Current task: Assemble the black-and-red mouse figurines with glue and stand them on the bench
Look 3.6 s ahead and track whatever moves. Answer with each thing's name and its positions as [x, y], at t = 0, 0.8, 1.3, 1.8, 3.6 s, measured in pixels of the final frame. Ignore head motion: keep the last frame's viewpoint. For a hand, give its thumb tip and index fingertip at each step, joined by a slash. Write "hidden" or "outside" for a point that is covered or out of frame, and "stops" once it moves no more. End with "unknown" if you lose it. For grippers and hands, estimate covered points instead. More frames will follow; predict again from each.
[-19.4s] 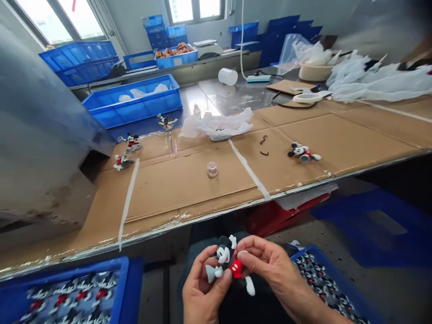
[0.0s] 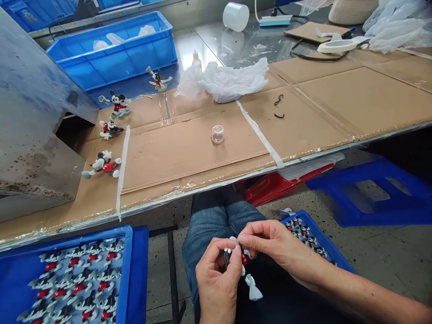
black-and-red mouse figurine: [241, 261] [241, 247] [232, 237] [229, 235] hidden
tiny black figurine part: [238, 241] [244, 226] [241, 227] [234, 224] [217, 126]
left hand: [240, 244]/[240, 250] [235, 237]/[235, 239] [231, 245]/[226, 238] [235, 248]/[220, 233] unknown
right hand: [236, 237]/[245, 252] [242, 221]/[251, 236] [241, 220]/[242, 235] [233, 220]/[236, 231] [215, 120]/[222, 126]

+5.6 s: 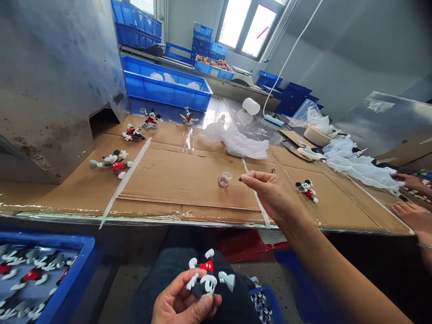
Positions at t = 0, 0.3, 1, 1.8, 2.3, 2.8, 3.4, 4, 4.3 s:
black-and-red mouse figurine: hidden [196, 267] [199, 276] [198, 279] [198, 279] [196, 284] [198, 282] [202, 282] [205, 285]
tiny black figurine part: [240, 179] [232, 233] [213, 273] [211, 274] [211, 276] [208, 280] [213, 282] [217, 280] [218, 274]
right hand: [242, 178]/[244, 182] [234, 229]/[238, 240] [217, 270]/[214, 280] [215, 273]/[213, 283] [215, 274]/[214, 283] [211, 279]/[210, 290] [218, 284]/[213, 284] [218, 275]/[212, 277] [219, 270]/[214, 277]

